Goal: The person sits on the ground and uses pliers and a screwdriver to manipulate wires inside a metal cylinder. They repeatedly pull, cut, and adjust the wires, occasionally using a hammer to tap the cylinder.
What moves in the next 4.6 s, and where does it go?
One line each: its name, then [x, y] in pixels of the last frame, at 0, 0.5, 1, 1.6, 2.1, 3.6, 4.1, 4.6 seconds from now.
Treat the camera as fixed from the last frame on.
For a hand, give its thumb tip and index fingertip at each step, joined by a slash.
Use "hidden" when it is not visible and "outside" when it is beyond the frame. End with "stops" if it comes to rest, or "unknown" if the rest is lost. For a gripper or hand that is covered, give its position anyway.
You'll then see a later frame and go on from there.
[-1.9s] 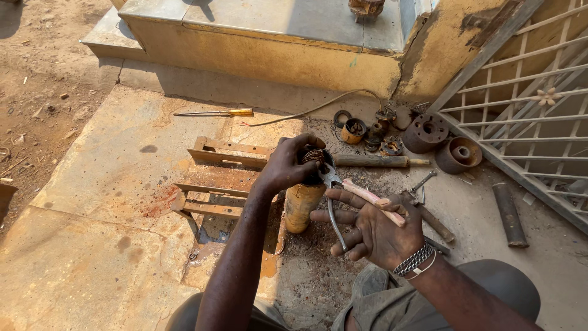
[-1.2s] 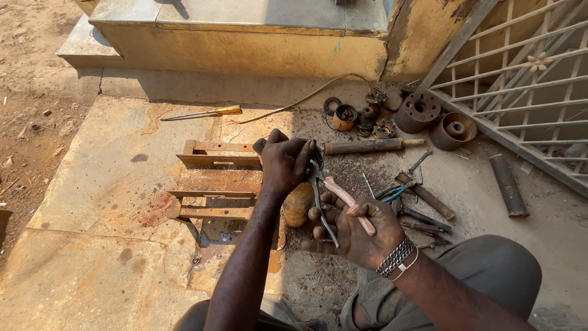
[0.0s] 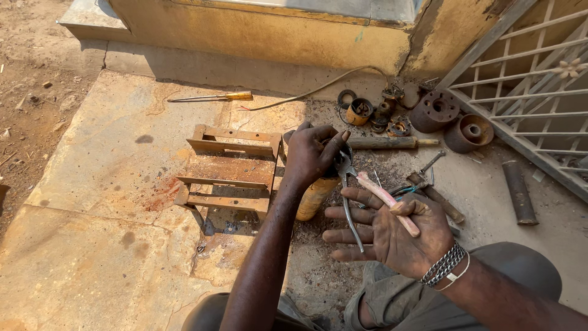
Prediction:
pliers with a pink handle: [360, 188] [360, 191] [360, 190] [346, 197] [336, 198] [387, 223] [372, 202] [351, 172]
left hand: [347, 135]/[340, 141] [349, 136]/[340, 143] [339, 131]/[328, 148] [337, 128]/[323, 149] [338, 128]/[329, 146] [325, 157]/[324, 132] [323, 143]/[321, 128] [324, 145]/[328, 132]
right hand: [398, 203]/[344, 193] [399, 212]/[346, 195] [377, 234]/[366, 212] [353, 258]/[346, 226] [330, 249]/[327, 224] [387, 248]/[376, 231] [397, 239]/[382, 199] [376, 207]/[373, 178]

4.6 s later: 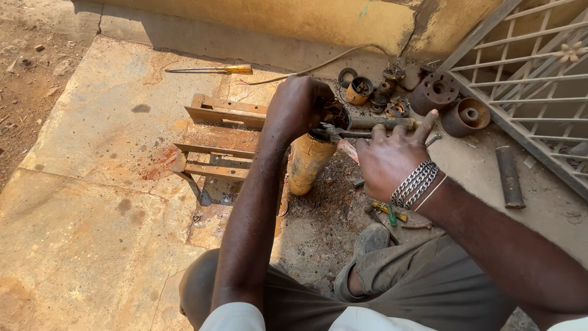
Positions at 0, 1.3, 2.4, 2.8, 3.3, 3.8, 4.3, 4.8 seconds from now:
pliers with a pink handle: [352, 140] [361, 133] [403, 143] [393, 144] [383, 145] [358, 137] [381, 139] [386, 130]
yellow metal cylinder with copper wires: [311, 154] [326, 152] [338, 154] [342, 142] [340, 137] [326, 137] [337, 160] [331, 158]
left hand: [327, 112]/[332, 99] [346, 114]/[352, 86] [377, 162]/[340, 115] [372, 157]/[337, 112] [369, 152]/[333, 107] [350, 146]/[313, 105] [343, 139]/[329, 106] [344, 131]/[330, 107]
right hand: [376, 173]/[373, 146] [391, 145]/[380, 123] [421, 162]/[441, 157] [419, 175]/[419, 174] [406, 173]/[408, 175] [387, 164]/[379, 145] [422, 162]/[395, 141] [438, 158]/[405, 123]

